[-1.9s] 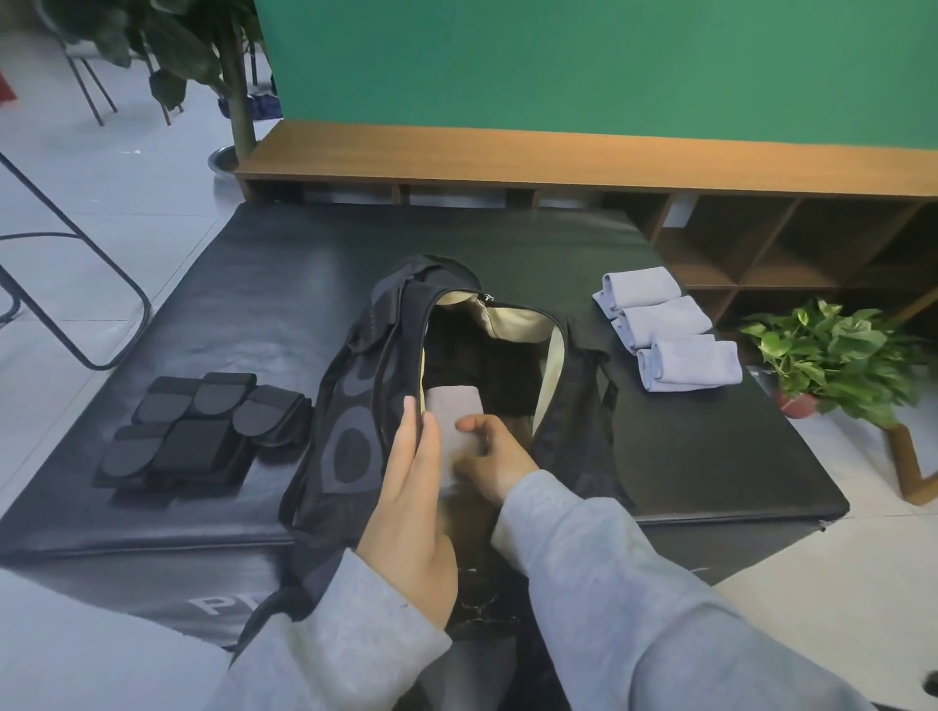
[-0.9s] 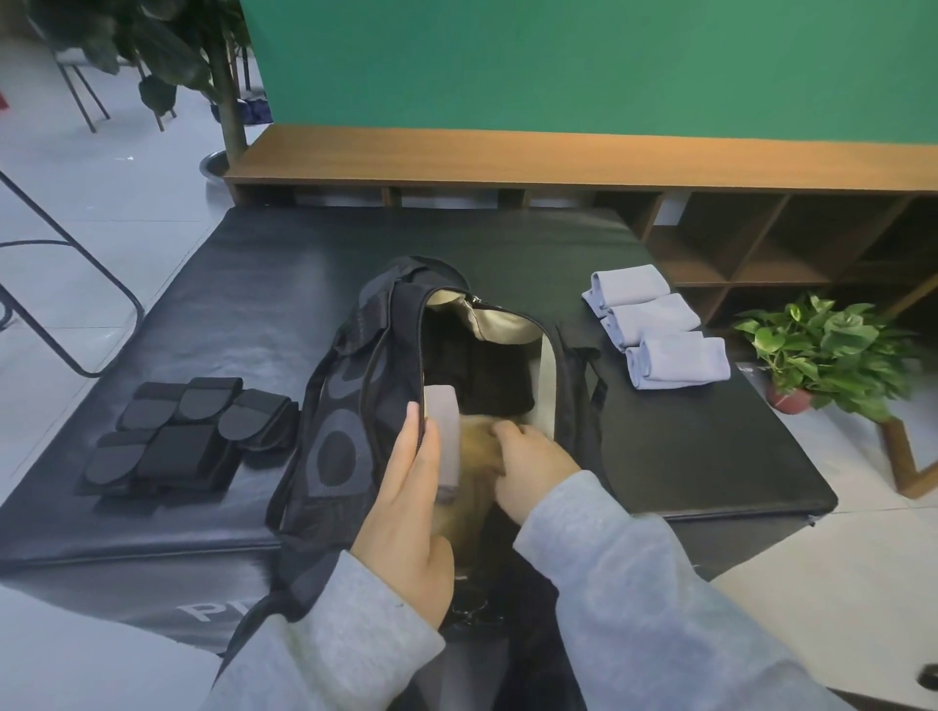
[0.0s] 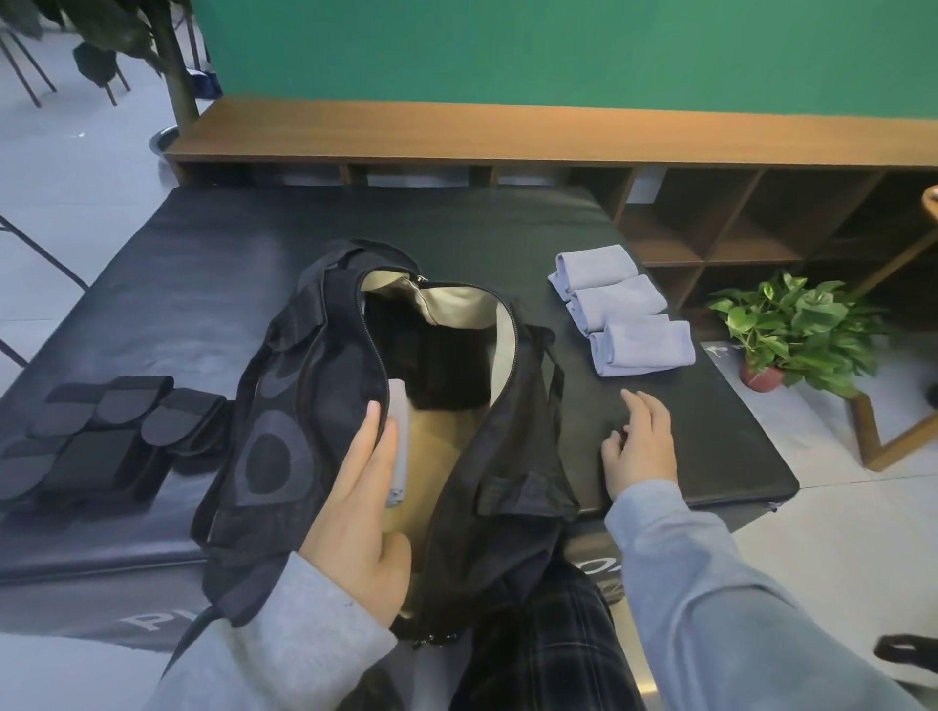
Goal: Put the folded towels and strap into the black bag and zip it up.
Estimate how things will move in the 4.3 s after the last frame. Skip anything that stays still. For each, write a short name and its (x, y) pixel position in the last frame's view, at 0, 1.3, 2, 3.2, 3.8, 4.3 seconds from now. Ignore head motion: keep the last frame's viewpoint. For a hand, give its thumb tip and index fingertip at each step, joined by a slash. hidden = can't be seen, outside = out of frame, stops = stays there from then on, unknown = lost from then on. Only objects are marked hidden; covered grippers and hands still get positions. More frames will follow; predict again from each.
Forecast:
folded lavender towel: (643, 346) (636, 356) (624, 475) (602, 429) (412, 411) (473, 426)
left hand: (383, 519)/(416, 429) (381, 517)/(393, 413) (356, 511)/(354, 399) (344, 518)/(336, 402) (324, 537)/(327, 425) (327, 548)/(327, 418)
right hand: (618, 436)/(625, 395) (616, 384)/(619, 383) (636, 491)/(615, 486) (617, 446)/(640, 381) (434, 442)/(402, 381) (499, 446)/(470, 396)

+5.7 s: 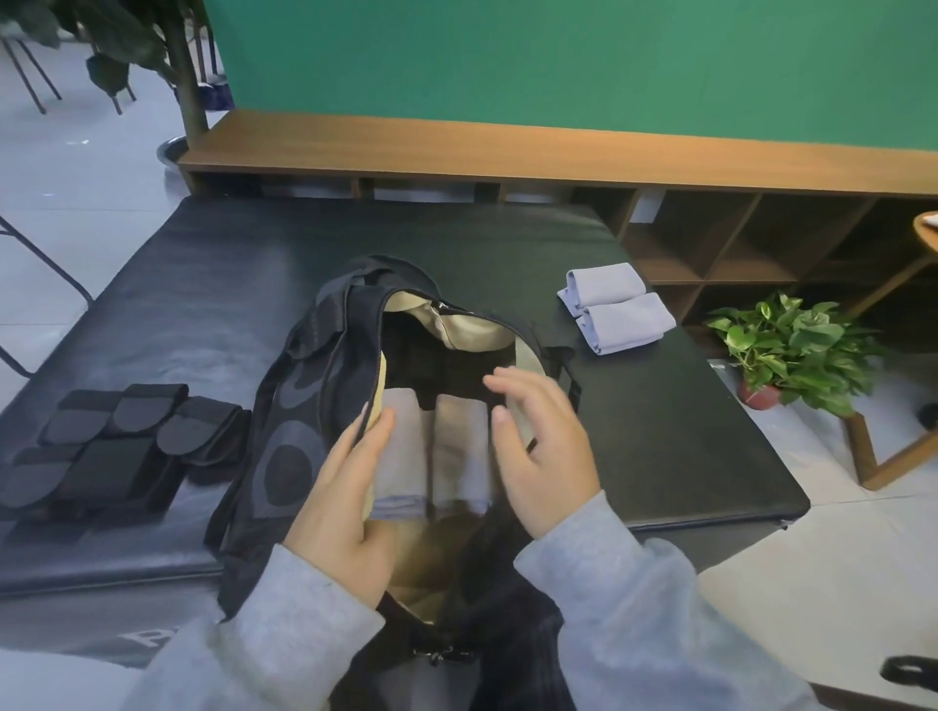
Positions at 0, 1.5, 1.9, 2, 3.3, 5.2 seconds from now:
folded lavender towel: (626, 323) (625, 322) (617, 344) (618, 352) (593, 399) (593, 399)
folded lavender towel: (602, 286) (602, 286) (602, 286) (602, 286) (600, 284) (604, 334)
left hand: (371, 499)/(396, 409) (397, 482)/(424, 412) stops
right hand: (500, 403)/(480, 376) (571, 350)/(590, 329) (569, 374)/(576, 360) (575, 372)/(574, 372) (565, 317)/(571, 300) (568, 372)/(571, 371)

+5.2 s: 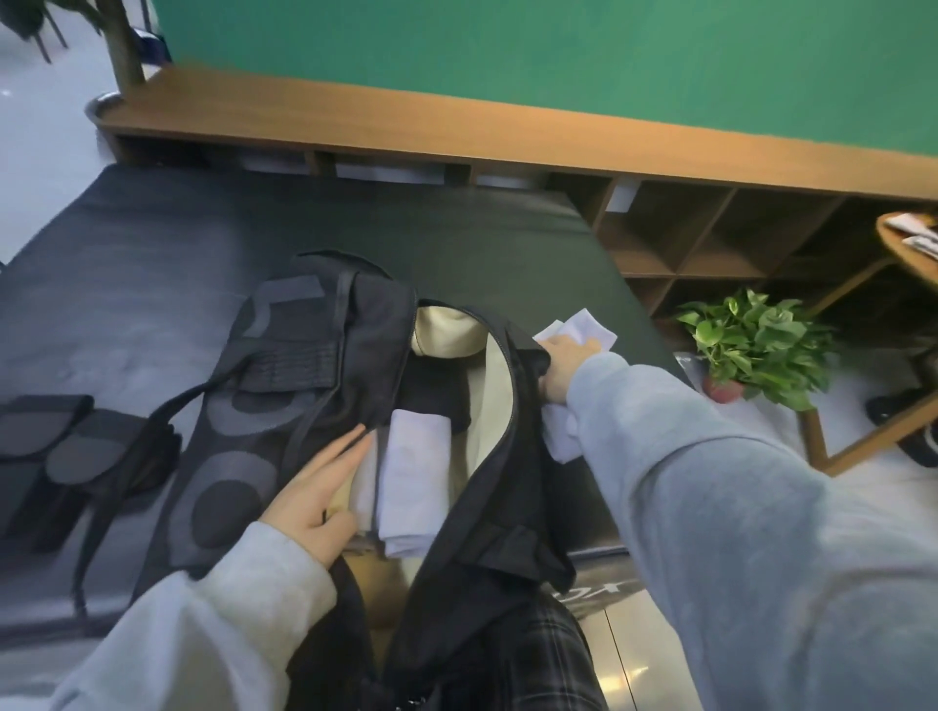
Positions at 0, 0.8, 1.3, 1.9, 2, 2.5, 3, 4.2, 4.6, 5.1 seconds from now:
black duffel bag: (359, 469) (359, 469) (359, 469) (359, 469) (363, 471) (361, 519) (367, 528) (358, 495) (368, 467) (360, 456)
folded lavender towel: (563, 431) (589, 447) (616, 457) (627, 490) (627, 490) (623, 491) (614, 500) (394, 464) (374, 452) (358, 420)
folded lavender towel: (576, 339) (580, 367) stops
left hand: (345, 509)/(373, 431) (333, 501)/(363, 428) (328, 501)/(362, 430) (326, 500)/(358, 430) (320, 502)/(356, 426) (270, 548)/(303, 422) (240, 556)/(252, 410) (208, 491)/(300, 388) (294, 379)/(338, 299) (242, 309)/(306, 207)
right hand: (537, 380)/(540, 378) (619, 422)/(606, 404) (581, 460)/(568, 467) (615, 517)/(639, 486) (616, 518)/(637, 487) (607, 520)/(627, 483) (621, 517)/(633, 489) (394, 473)/(402, 396) (349, 454)/(393, 381) (345, 418)/(350, 361)

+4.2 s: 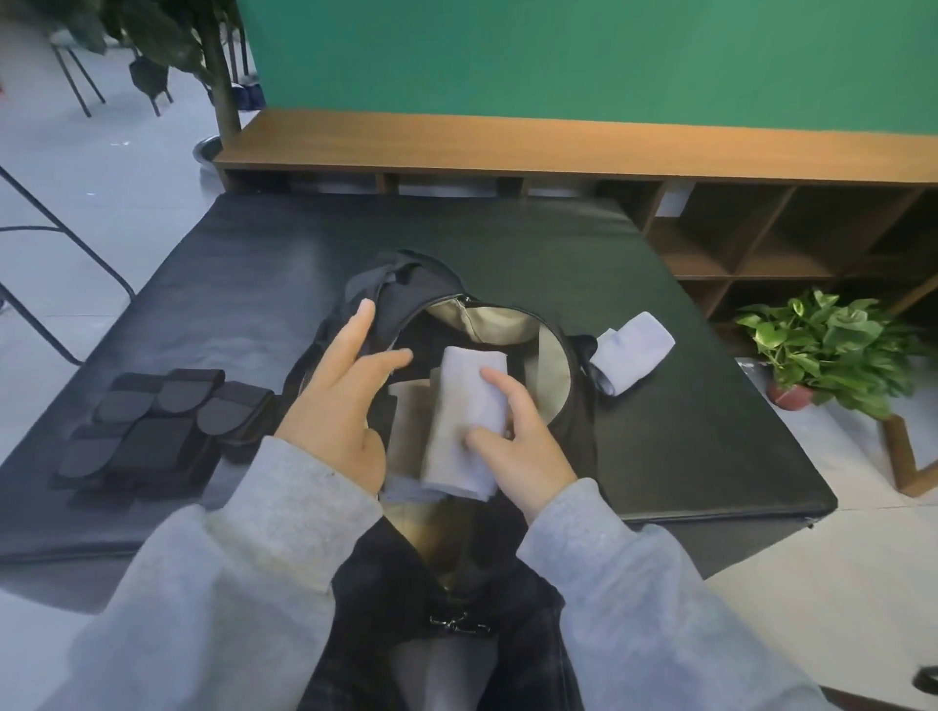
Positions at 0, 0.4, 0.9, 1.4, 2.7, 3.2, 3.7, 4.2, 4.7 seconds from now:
black duffel bag: (440, 440) (444, 426) (440, 411) (436, 400) (449, 421) (442, 428) stops
folded lavender towel: (466, 422) (450, 410) (432, 389) (422, 328) (442, 342) stops
folded lavender towel: (632, 353) (632, 353) (632, 353) (632, 353) (632, 353) (632, 353) (634, 346) (626, 333) (631, 338)
left hand: (333, 424)/(399, 348) (389, 347)/(421, 285) (356, 288)/(402, 209) (352, 287)/(413, 214) (366, 329)/(402, 247) (408, 406)/(413, 330) (412, 412)/(418, 342) stops
right hand: (468, 426)/(474, 363) (431, 409)/(466, 352) (424, 386)/(427, 340) (417, 334)/(436, 287) (413, 364)/(410, 344) (662, 383)/(645, 380) (620, 358)/(633, 338) (601, 353)/(612, 330) (590, 362)/(607, 337)

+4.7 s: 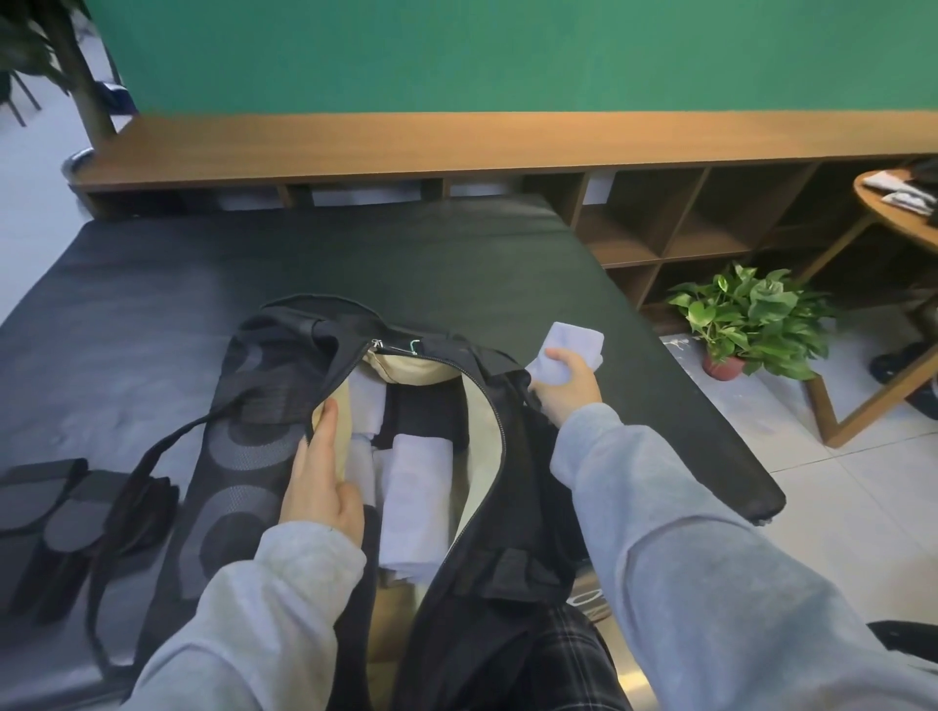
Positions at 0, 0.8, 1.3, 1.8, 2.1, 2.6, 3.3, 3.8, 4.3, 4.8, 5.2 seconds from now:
black duffel bag: (366, 491) (360, 519) (366, 544) (342, 567) (335, 563) (284, 559) (327, 533) (374, 522) (455, 481) (449, 460) (428, 388)
folded lavender towel: (566, 358) (557, 382) (423, 461) (334, 491) (338, 464) (350, 382) stops
left hand: (323, 481)/(322, 394) (342, 505)/(329, 426) (240, 498)/(231, 375) (188, 479)/(216, 354) (224, 510)/(224, 372) (275, 597)/(301, 493) (340, 662)/(412, 525) (336, 651)/(444, 554) (256, 475)/(289, 371) (286, 409)/(263, 284) (263, 240)/(260, 224)
right hand: (528, 384)/(543, 353) (552, 399)/(548, 329) (427, 484)/(394, 420) (329, 512)/(298, 457) (303, 500)/(312, 442) (398, 376)/(368, 370) (451, 356)/(427, 330) (481, 295)/(499, 281) (578, 298)/(594, 295) (589, 348)/(584, 354) (626, 336)/(617, 332)

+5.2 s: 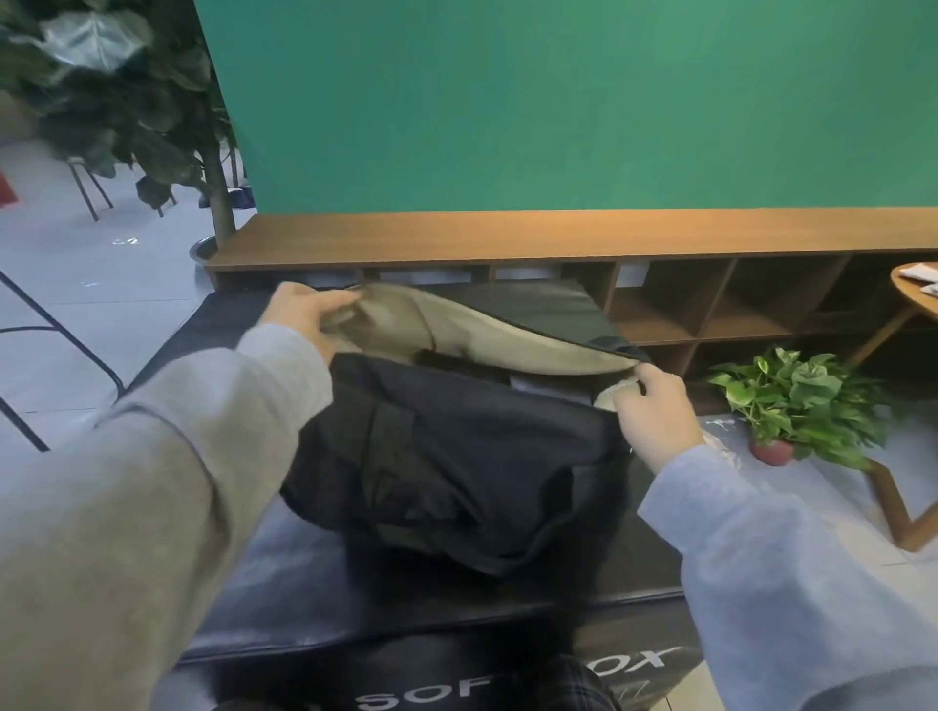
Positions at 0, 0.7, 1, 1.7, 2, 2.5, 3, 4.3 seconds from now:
black duffel bag: (462, 432) (453, 479) (465, 478) (486, 470) stops
folded black strap with rounded tab: (200, 514) (200, 514) (200, 514) (200, 514) (200, 514) (200, 514) (200, 514) (217, 529)
folded black strap: (120, 561) (120, 561) (120, 561) (120, 561) (120, 561) (120, 561) (120, 571) (124, 580)
left hand: (352, 313)/(351, 302) (317, 434)/(332, 368) (296, 472)/(324, 429) (264, 496)/(263, 442) (193, 544)/(197, 492) (193, 554)/(137, 510) (171, 565)/(145, 536) (147, 565)/(166, 558)
right hand: (628, 399)/(623, 396) (453, 448)/(448, 421) (447, 461)/(441, 459) (361, 421)/(369, 360) (250, 496)/(248, 433) (226, 575)/(222, 513) (216, 552)/(209, 489) (213, 524)/(223, 482)

